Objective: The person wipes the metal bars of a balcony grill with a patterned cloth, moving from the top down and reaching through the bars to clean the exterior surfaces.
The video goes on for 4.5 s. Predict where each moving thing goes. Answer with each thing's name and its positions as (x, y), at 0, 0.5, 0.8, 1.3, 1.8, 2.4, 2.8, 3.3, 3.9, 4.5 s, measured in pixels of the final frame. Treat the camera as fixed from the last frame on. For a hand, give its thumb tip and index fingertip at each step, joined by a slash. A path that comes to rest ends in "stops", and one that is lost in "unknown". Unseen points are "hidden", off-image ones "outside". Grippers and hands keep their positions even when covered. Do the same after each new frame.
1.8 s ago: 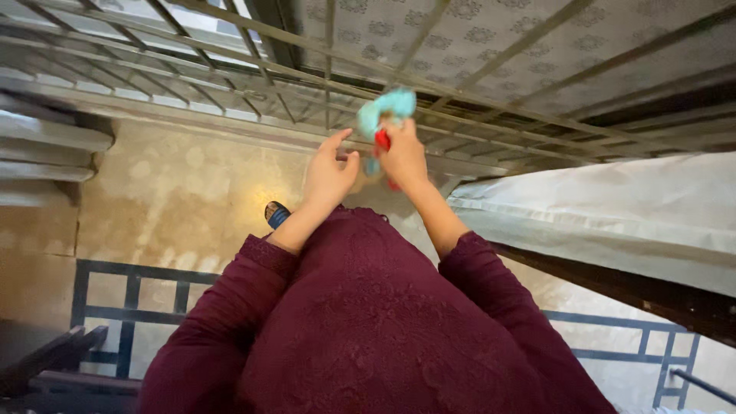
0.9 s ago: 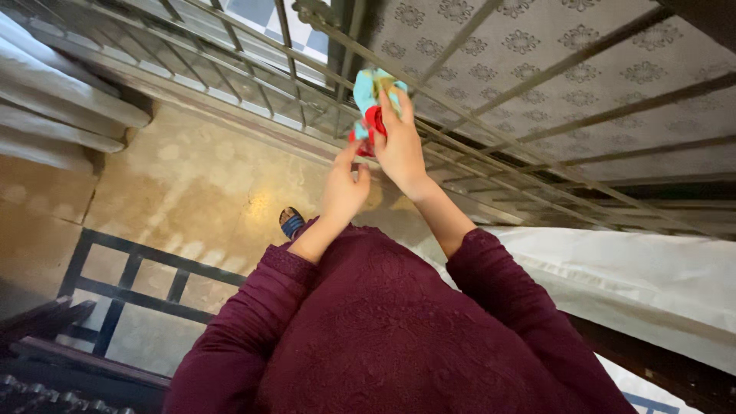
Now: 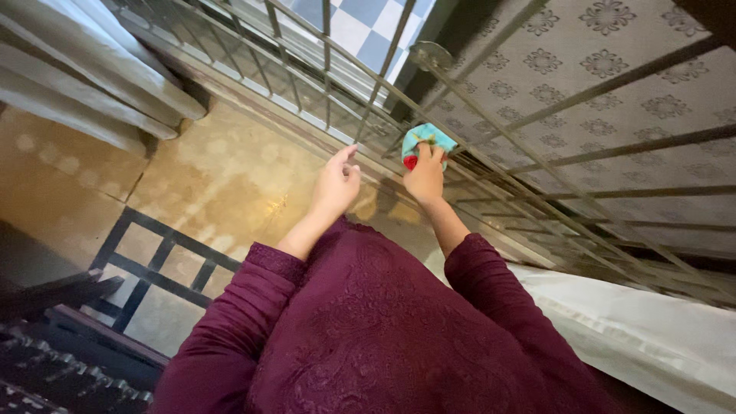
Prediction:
turquoise floral cloth with red trim: (423, 143) (361, 97) (284, 46) outside (229, 2) outside outside outside outside outside
left hand: (357, 169)/(355, 148) (297, 138)/(297, 118) (257, 110)/(256, 90) (238, 67)/(238, 44) (207, 52)/(207, 33) (179, 38)/(181, 19) (147, 28)/(147, 6) (126, 21)/(129, 7) (114, 25)/(115, 3) outside
right hand: (411, 168)/(418, 145) (355, 116)/(361, 98) (294, 67)/(297, 39) (230, 22)/outside (228, 21)/outside (181, 9)/outside (165, 14)/outside outside outside outside

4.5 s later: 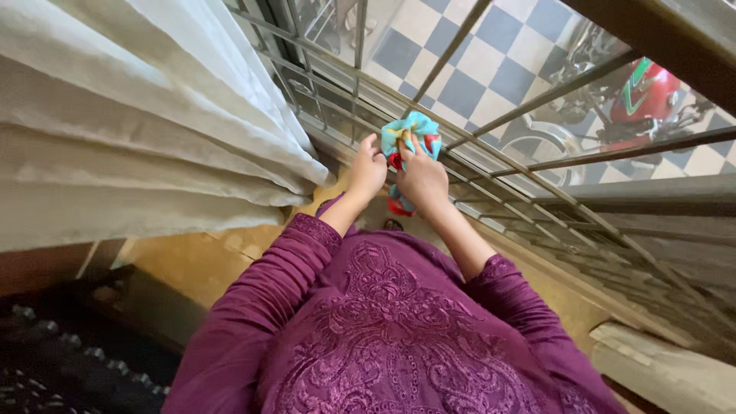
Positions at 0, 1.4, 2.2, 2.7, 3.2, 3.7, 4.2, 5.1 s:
turquoise floral cloth with red trim: (408, 138) (350, 135) (476, 214) (433, 207) (560, 171) (508, 104) outside outside
left hand: (379, 156)/(373, 135) (349, 139)/(338, 136) (408, 180)/(406, 179) (419, 181)/(417, 177) (468, 172)/(479, 163) (431, 151)/(454, 110) (419, 142)/(449, 117) (485, 163)/(510, 132)
right hand: (402, 172)/(402, 139) (353, 166)/(354, 144) (468, 224)/(475, 211) (453, 204)/(457, 188) (576, 218)/(587, 196) (506, 163)/(541, 126) (654, 218)/(723, 186) outside

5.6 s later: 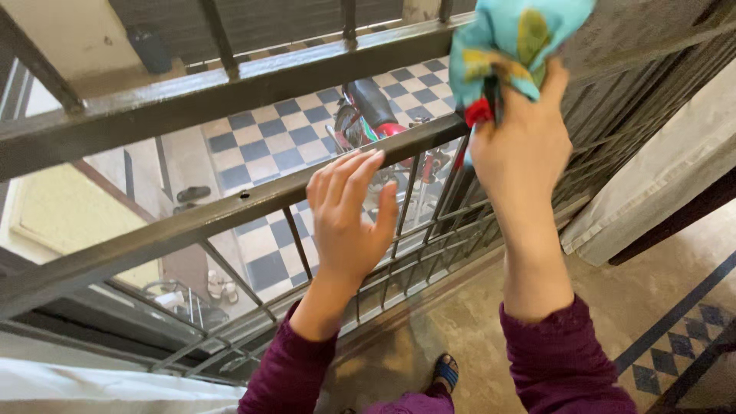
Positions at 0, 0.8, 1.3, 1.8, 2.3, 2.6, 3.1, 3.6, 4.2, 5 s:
turquoise floral cloth with red trim: (512, 48) (459, 75) (466, 124) (532, 60) (518, 77) stops
left hand: (391, 183)/(376, 155) (418, 156)/(395, 135) (411, 156)/(389, 137) (409, 155)/(387, 140) stops
right hand: (494, 127)/(495, 82) (449, 130)/(449, 89) (462, 149)/(473, 140) (452, 81)/(460, 72) (448, 102)/(462, 105) (451, 92)/(467, 90) (448, 96)/(464, 97) stops

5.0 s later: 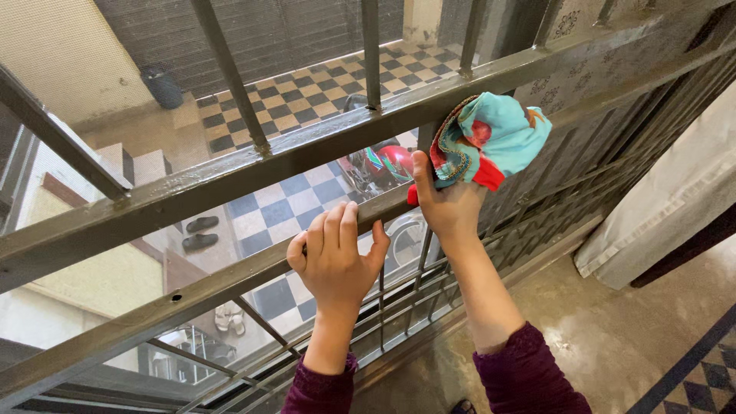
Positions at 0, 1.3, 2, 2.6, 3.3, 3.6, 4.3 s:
turquoise floral cloth with red trim: (489, 138) (488, 141) (477, 148) (529, 186) (497, 108) (482, 169) (607, 110)
right hand: (414, 159)/(435, 152) (412, 158)/(432, 156) (423, 178)/(436, 163) (494, 224)/(521, 204) (459, 158)/(497, 120) (490, 200)/(496, 176) (595, 150)/(600, 134)

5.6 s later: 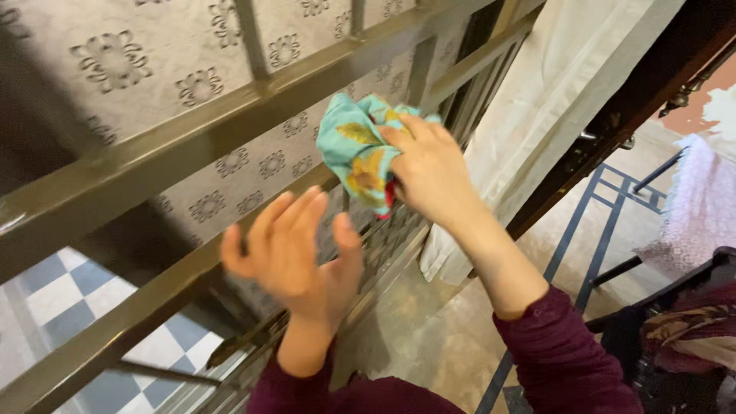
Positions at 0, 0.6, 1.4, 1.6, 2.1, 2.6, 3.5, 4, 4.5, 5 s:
turquoise floral cloth with red trim: (362, 147) (431, 54) (459, 57) (454, 74) outside outside (382, 19) (358, 3) (355, 25) (394, 17)
left hand: (334, 210)/(317, 196) (405, 110)/(394, 95) (408, 109)/(400, 94) (407, 114)/(399, 98) (405, 112)/(399, 102) (416, 117)/(407, 102) (321, 92)/(301, 76) (325, 101)/(304, 86) (323, 104)/(295, 77) (309, 94)/(287, 80)
right hand: (399, 172)/(390, 149) (446, 91)/(446, 67) (464, 54)/(450, 35) (455, 69)/(444, 49) (451, 17)/outside (404, 20)/outside (374, 43)/(382, 23) (353, 15)/outside (338, 83)/(345, 40) (371, 74)/(399, 19)

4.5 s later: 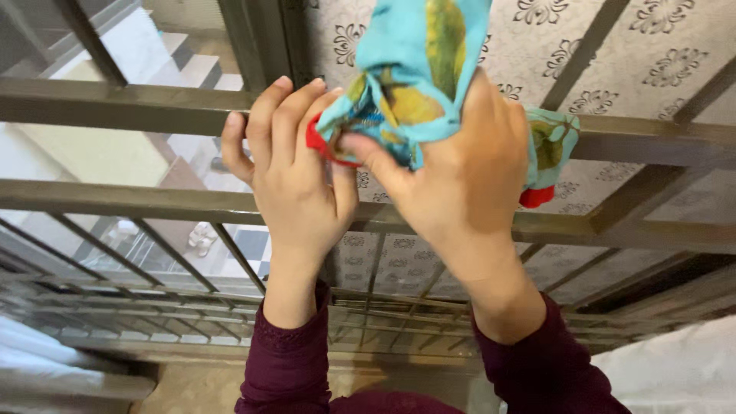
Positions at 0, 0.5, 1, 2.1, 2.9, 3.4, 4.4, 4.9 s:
turquoise floral cloth with red trim: (420, 86) (516, 106) outside (573, 93) (690, 66) outside outside outside
left hand: (346, 144)/(334, 98) (333, 125)/(329, 95) (310, 137)/(312, 116) (423, 174)/(428, 148) (553, 140)/(583, 99) (526, 110)/(534, 96) (689, 116)/(696, 59) (692, 107)/(710, 59)
right hand: (350, 135)/(390, 96) (439, 150)/(513, 113) (720, 161)/outside (508, 142)/(545, 125) (648, 97)/(674, 73) outside outside outside

